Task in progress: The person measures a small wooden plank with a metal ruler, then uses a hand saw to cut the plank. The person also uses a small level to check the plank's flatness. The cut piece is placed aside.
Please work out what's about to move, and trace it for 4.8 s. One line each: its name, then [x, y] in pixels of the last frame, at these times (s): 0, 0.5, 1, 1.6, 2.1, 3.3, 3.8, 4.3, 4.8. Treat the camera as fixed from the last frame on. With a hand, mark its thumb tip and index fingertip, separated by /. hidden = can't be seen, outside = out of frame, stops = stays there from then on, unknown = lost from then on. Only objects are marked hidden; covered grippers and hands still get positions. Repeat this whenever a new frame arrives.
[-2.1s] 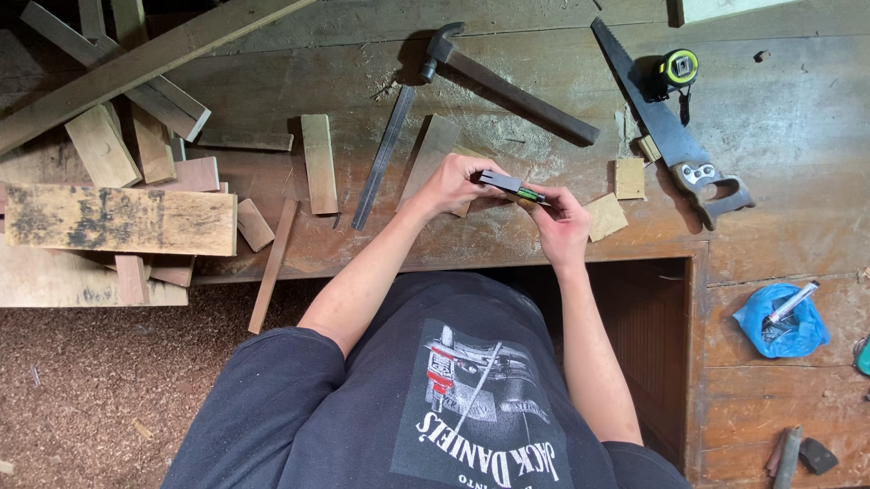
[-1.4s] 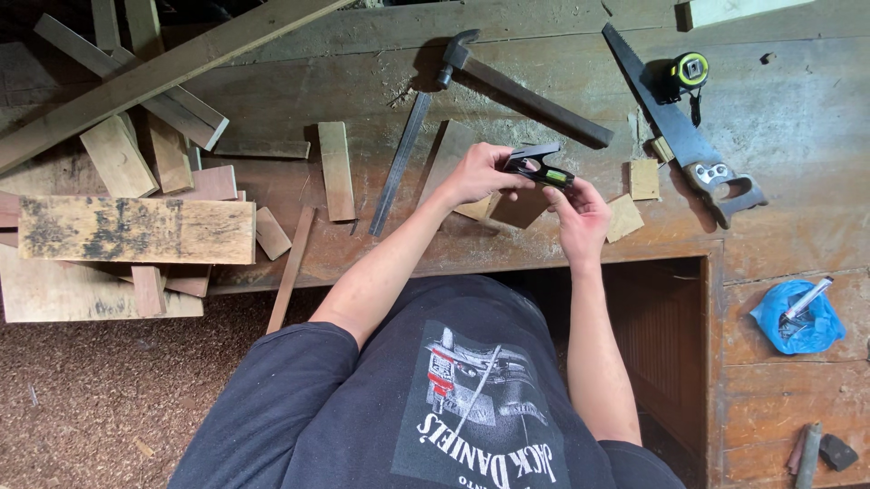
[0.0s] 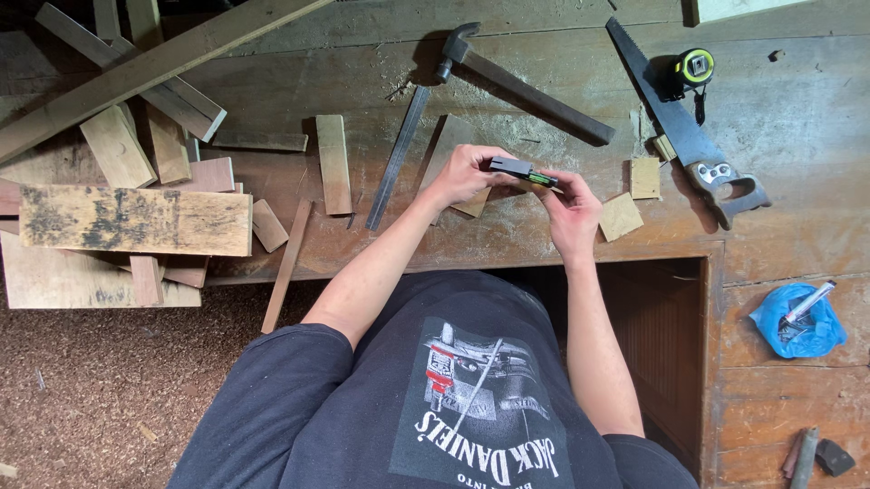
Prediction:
black combination square head with green level: [523, 173] [525, 172] [524, 172] [524, 173] [525, 172] [526, 173] [526, 172] [524, 174] [599, 158]
right hand: [537, 187]/[544, 172] [539, 187]/[545, 172] [538, 187]/[546, 172] [539, 187]/[546, 173] [539, 188]/[545, 173] [540, 188]/[546, 173] [540, 188]/[546, 173] [537, 189]/[545, 172] [605, 179]/[597, 179]

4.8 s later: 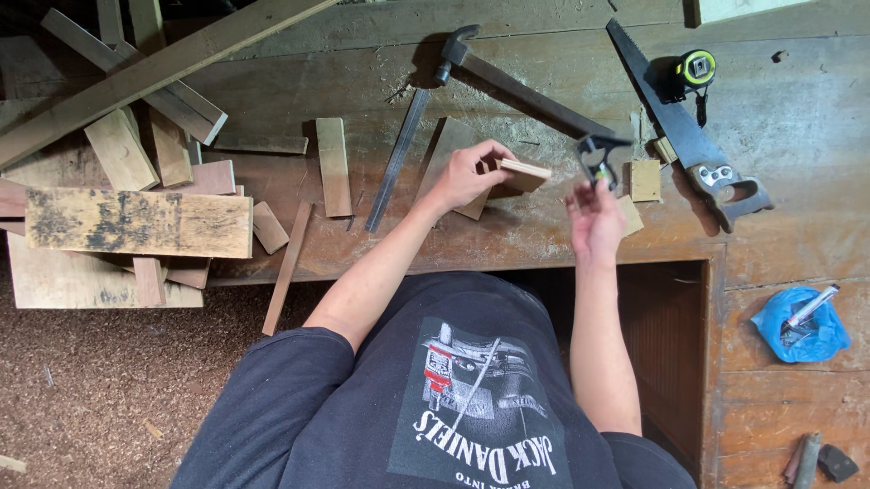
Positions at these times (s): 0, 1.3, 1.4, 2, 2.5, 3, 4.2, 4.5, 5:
black combination square head with green level: [598, 160] [564, 177] [562, 177] [566, 172] [581, 165] [598, 163] stops
small wide pale wooden plank: [523, 174] [516, 194] [516, 195] [519, 193] [517, 198] [528, 196] stops
metal ruler: [397, 160] [397, 160] [397, 160] [397, 160] [397, 160] [397, 160] [426, 154] stops
left hand: [507, 176]/[509, 162] [492, 223]/[477, 178] [494, 225]/[477, 181] [499, 228]/[474, 184] [499, 230]/[468, 185] [487, 230]/[464, 184] [420, 208]/[405, 196] stops
right hand: [605, 181]/[596, 182] [568, 193]/[574, 195] [566, 193]/[574, 194] [564, 193]/[580, 189] [573, 193]/[594, 190] [535, 229]/[553, 182] stops

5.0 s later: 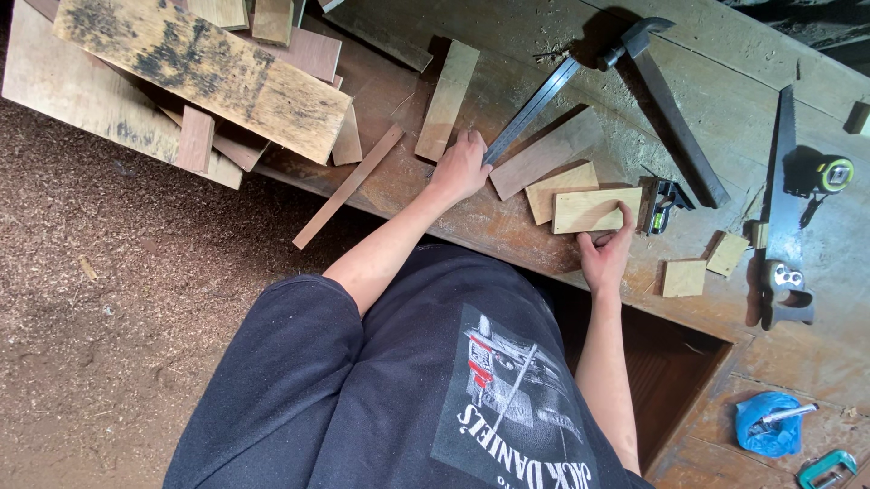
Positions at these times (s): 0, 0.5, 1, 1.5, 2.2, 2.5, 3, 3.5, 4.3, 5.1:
small wide pale wooden plank: [597, 209] [594, 208] [596, 207] [598, 207] [625, 211] [632, 210] [618, 203] [603, 213] [489, 118] [496, 115]
hand saw: [783, 215] [783, 215] [783, 215] [783, 215] [783, 215] [810, 232] [832, 244] outside [611, 179] [594, 176]
metal ruler: [526, 115] [522, 117] [525, 110] [527, 106] [538, 90] stops
left hand: [487, 168]/[476, 147] [484, 170]/[468, 153] [486, 160]/[478, 143] [495, 163]/[488, 140] [594, 213]/[589, 175] [603, 240]/[629, 190] [595, 236]/[610, 185] [578, 247]/[591, 196] [490, 162]/[481, 99] [538, 193]/[540, 144]
right hand: [581, 235]/[625, 203] [581, 237]/[622, 203] [582, 234]/[625, 203] [586, 243]/[620, 209] [757, 270]/[785, 257] [733, 306]/[781, 292] [765, 314]/[771, 306] [725, 342]/[767, 320] [592, 275]/[598, 276] [567, 276]/[575, 283]

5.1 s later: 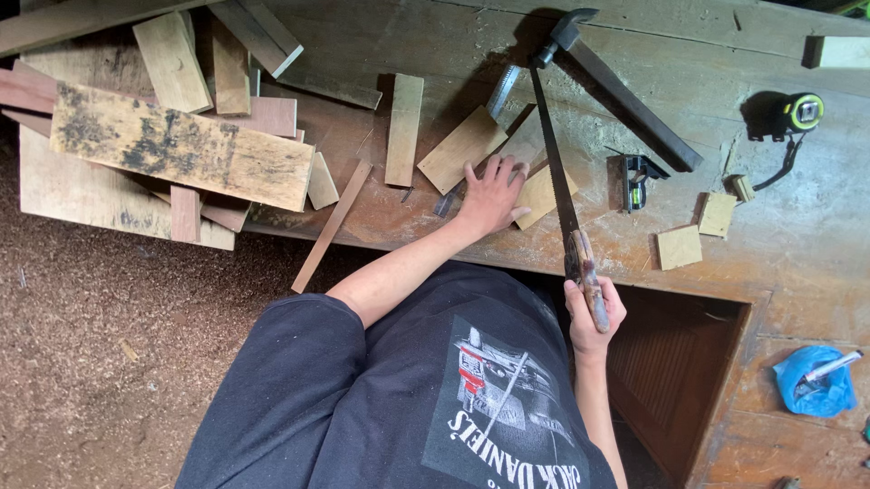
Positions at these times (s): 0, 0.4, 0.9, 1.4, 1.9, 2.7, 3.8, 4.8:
narrow pale wooden plank: [404, 129] [407, 118] [489, 161] [547, 192] [553, 189] [550, 179] stops
hand saw: [561, 190] [549, 191] [569, 189] [599, 215] [596, 220] [594, 219] [590, 204] [598, 222]
left hand: [527, 210]/[519, 165] [424, 146]/[389, 112] [481, 190]/[476, 147] [555, 216]/[552, 176] [563, 221]/[565, 178] [573, 214]/[565, 177] stops
right hand: [569, 284]/[578, 289] [561, 280]/[569, 282] [571, 283]/[582, 288] [592, 308]/[604, 310] [610, 309]/[617, 308] [601, 308]/[610, 311] [599, 295]/[609, 302] [606, 312]/[618, 320]

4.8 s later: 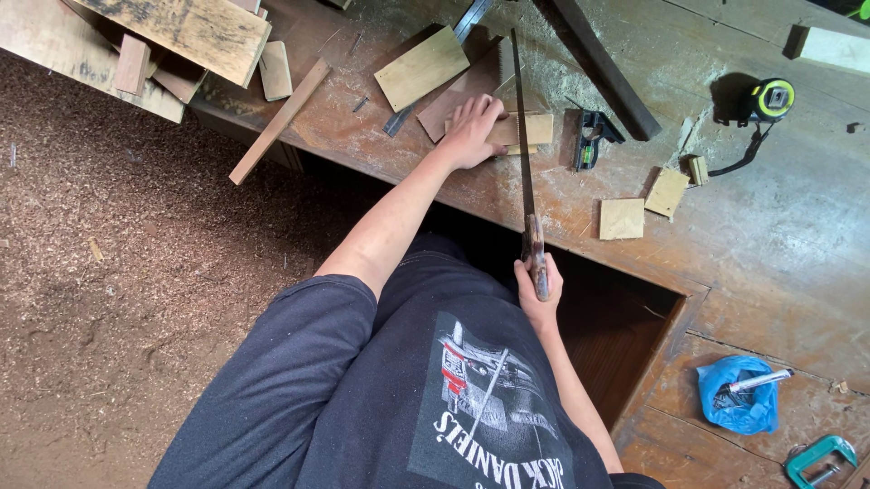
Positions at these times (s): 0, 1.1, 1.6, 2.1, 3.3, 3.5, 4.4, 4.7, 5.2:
hand saw: [526, 170] [525, 184] [525, 181] [525, 159] [527, 148] [530, 170] [529, 185] [530, 160] [525, 165]
left hand: [503, 155]/[501, 114] [503, 153]/[502, 104] [500, 154]/[502, 104] [504, 153]/[501, 102] [507, 153]/[506, 101] [509, 154]/[509, 103] [510, 156]/[520, 107] [508, 157]/[521, 110] [499, 157]/[525, 113]
right hand: [517, 261]/[527, 270] [515, 274]/[522, 284] [514, 273]/[524, 284] [514, 256]/[526, 265] [513, 253]/[525, 261] [513, 272]/[527, 279] [497, 275]/[509, 287] [491, 252]/[503, 265] [480, 256]/[489, 270]

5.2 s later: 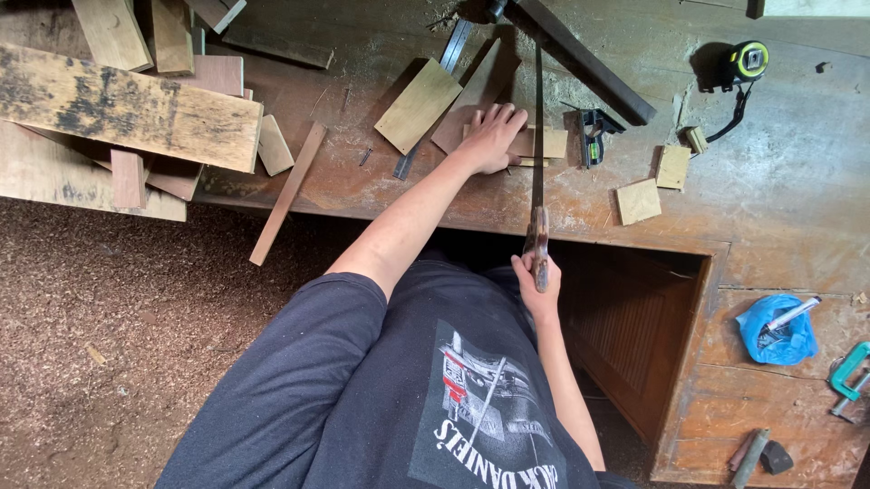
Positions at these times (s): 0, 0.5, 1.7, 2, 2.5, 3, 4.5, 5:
hand saw: [538, 163] [538, 191] [533, 202] [529, 180] [532, 187] [533, 201] [531, 161] [530, 191]
right hand: [515, 259]/[527, 270] [519, 284]/[531, 296] [513, 292]/[526, 303] [514, 273]/[526, 283] [519, 278]/[533, 289] [519, 291]/[532, 301] [514, 254]/[526, 264] [516, 281]/[527, 292]

